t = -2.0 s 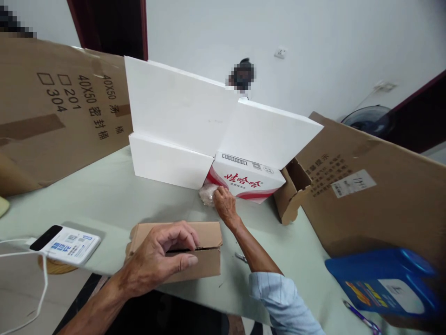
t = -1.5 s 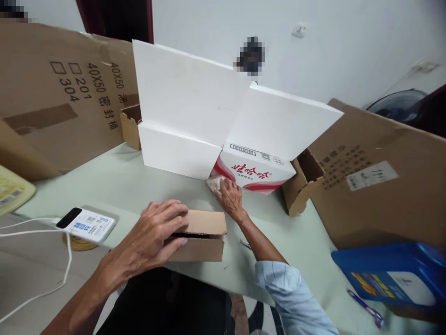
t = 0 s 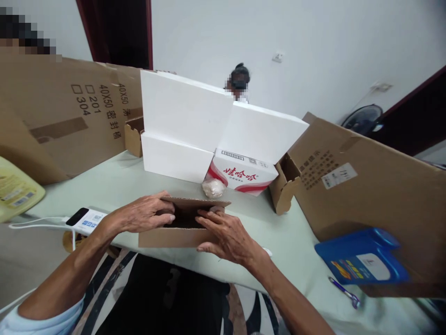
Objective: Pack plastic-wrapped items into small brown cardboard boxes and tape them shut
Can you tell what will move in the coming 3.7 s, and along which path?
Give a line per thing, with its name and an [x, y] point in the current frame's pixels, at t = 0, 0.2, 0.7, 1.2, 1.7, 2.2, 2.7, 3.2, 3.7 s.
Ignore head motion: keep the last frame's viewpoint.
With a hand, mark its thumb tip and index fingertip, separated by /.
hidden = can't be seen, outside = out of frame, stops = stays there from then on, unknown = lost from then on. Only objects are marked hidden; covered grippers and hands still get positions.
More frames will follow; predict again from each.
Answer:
small brown cardboard box: [183, 223] [181, 220] [189, 228] [198, 237] [199, 234] [197, 242] [424, 215] [306, 191] [304, 186]
left hand: [175, 216]/[170, 225] [167, 221]/[172, 215] [144, 241]/[167, 215] [157, 247]/[164, 215] [168, 205]/[151, 187] [170, 196]/[163, 193] [177, 233]/[174, 232] [179, 242]/[178, 241] [179, 241]/[178, 241]
right hand: [194, 247]/[193, 223] [204, 252]/[207, 223] [218, 242]/[227, 215] [229, 237]/[240, 214] [231, 244]/[249, 214] [225, 273]/[220, 263] [376, 244]/[360, 247] [291, 208]/[297, 208] [290, 206]/[295, 205]

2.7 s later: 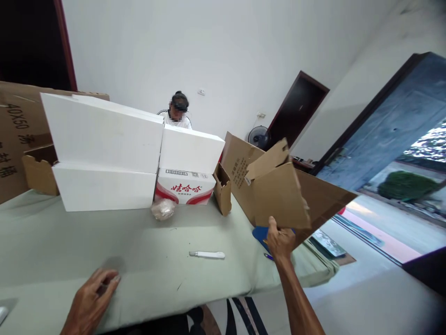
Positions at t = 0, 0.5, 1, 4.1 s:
small brown cardboard box: [277, 191] [232, 191] [231, 187] [238, 185]
small brown cardboard box: [40, 170] [40, 170] [40, 170] [55, 164]
left hand: [120, 277]/[117, 278] [125, 286]/[124, 286] [124, 285]/[125, 286] [64, 173]/[46, 150]
right hand: [271, 215]/[267, 221] [229, 205]/[233, 204] [228, 204]/[231, 202] unknown

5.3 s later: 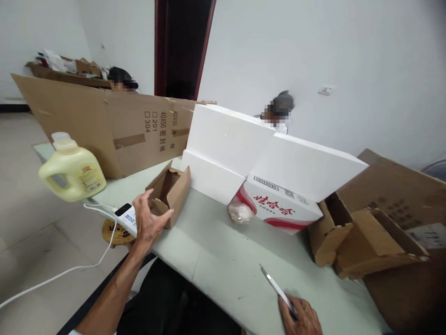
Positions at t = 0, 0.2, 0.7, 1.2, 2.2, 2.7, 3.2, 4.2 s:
small brown cardboard box: [168, 194] [187, 216] [213, 255] [214, 252] [216, 280] [223, 268] stops
white utility knife: [278, 289] [277, 290] [275, 291] [290, 306] stops
left hand: [170, 208]/[154, 188] [177, 239]/[170, 213] [178, 276]/[190, 242] [179, 267]/[192, 223] [185, 280]/[199, 227] [186, 275]/[202, 228] [187, 274]/[205, 227] [191, 279]/[205, 226]
right hand: [281, 300]/[282, 297] [280, 299]/[281, 297] [270, 291]/[274, 278] [245, 277]/[244, 275] [230, 245]/[234, 257] [248, 266]/[244, 244] [235, 260]/[233, 254] [240, 260]/[236, 263]

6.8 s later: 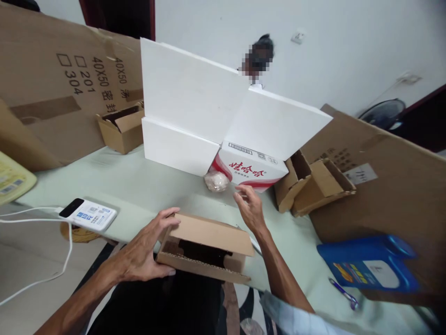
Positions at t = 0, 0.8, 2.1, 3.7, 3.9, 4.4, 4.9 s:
small brown cardboard box: [204, 248] [207, 260] [214, 250] [210, 258] [218, 241] [216, 223] [223, 221]
left hand: [169, 263]/[179, 223] [169, 267]/[178, 261] [163, 254]/[175, 224] [174, 253]/[162, 222] [179, 245]/[165, 199] [175, 224]/[168, 200] [189, 238]/[187, 229]
right hand: [235, 192]/[234, 189] [247, 274]/[245, 248] [249, 291]/[258, 263] [234, 289]/[249, 264] [239, 273]/[240, 268] [243, 248]/[241, 246] [251, 244]/[243, 235]

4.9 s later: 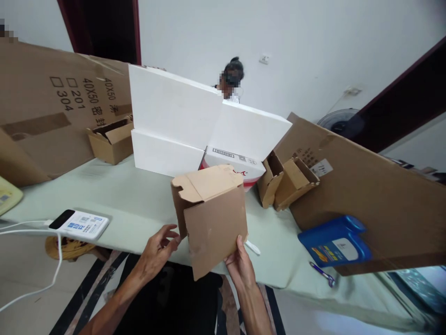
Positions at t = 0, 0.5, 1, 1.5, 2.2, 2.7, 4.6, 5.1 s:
small brown cardboard box: [211, 219] [218, 226] [190, 231] [199, 233] [338, 179] [301, 182] [293, 183] [293, 183]
left hand: [180, 235]/[178, 228] [205, 252]/[196, 238] unknown
right hand: [236, 234]/[230, 229] [231, 241]/[219, 237] [231, 252]/[222, 262] [234, 258]/[223, 249] [341, 203]/[334, 215] [292, 187]/[292, 193] unknown

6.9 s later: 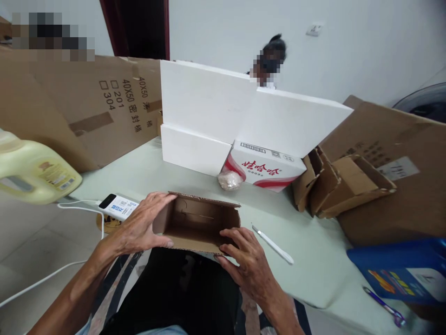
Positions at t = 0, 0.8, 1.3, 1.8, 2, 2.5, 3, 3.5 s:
small brown cardboard box: [197, 224] [210, 221] [205, 242] [204, 245] [202, 233] [200, 225] stops
white utility knife: [273, 245] [273, 245] [273, 245] [273, 245] [273, 245] [267, 240] [253, 235] [207, 224]
left hand: [169, 239]/[176, 197] [166, 241]/[171, 189] [172, 246]/[180, 199] [169, 249]/[190, 208] [171, 245]/[192, 207] [180, 241]/[185, 205] [186, 241]/[187, 214] [186, 246]/[187, 218]
right hand: [219, 251]/[221, 253] [247, 226]/[246, 233] [227, 216]/[229, 224] [222, 216]/[226, 225] [233, 209]/[234, 220] [274, 247]/[272, 248] [259, 236]/[253, 236] [236, 226]/[234, 228]

